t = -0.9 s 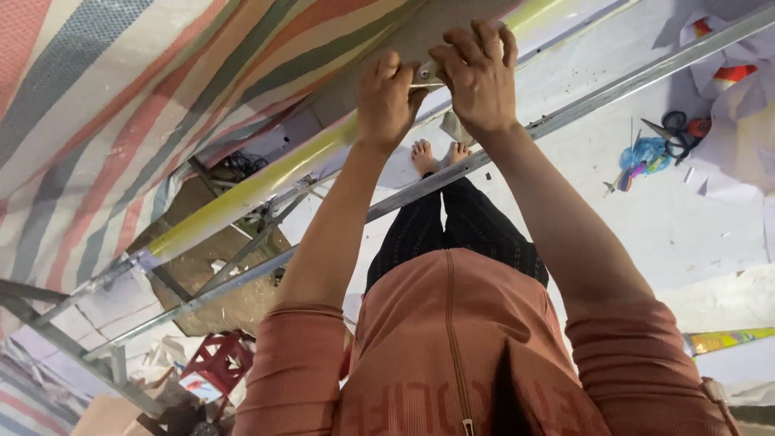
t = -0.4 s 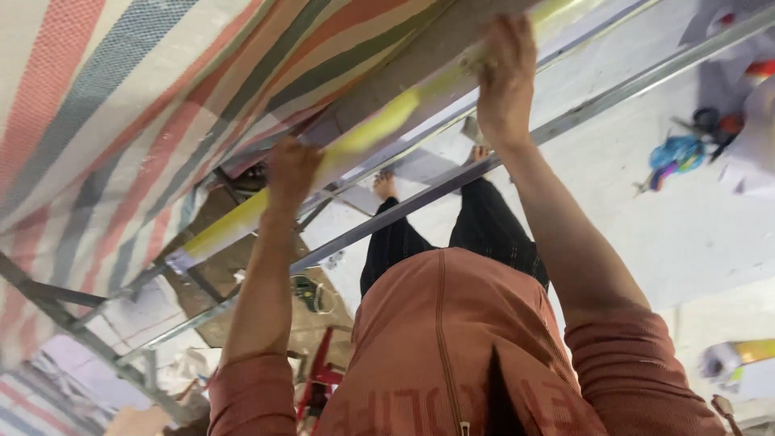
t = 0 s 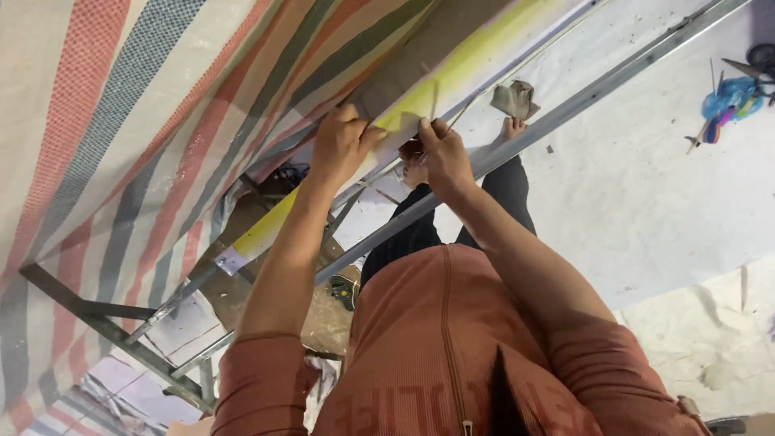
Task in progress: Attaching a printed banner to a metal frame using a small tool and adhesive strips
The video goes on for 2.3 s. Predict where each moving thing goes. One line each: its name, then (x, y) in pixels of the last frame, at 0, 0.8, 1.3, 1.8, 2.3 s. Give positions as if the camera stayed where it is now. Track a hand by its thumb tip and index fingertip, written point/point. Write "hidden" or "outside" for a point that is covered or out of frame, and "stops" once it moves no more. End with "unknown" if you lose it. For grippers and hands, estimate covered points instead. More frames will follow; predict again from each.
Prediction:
yellow and white printed banner: (409, 111) (394, 113) (369, 136) (344, 157) (322, 175)
small thin stick tool: (434, 104) (404, 124) (387, 136) (357, 159) (319, 143)
left hand: (384, 133)/(361, 142) (385, 133)/(366, 127) (355, 162)/(340, 155) (327, 184)/(320, 168) (326, 198)/(311, 175)
right hand: (409, 119)/(401, 139) (412, 121)/(406, 109) (393, 104)/(403, 102) (366, 138)/(375, 131) (332, 162)/(342, 165)

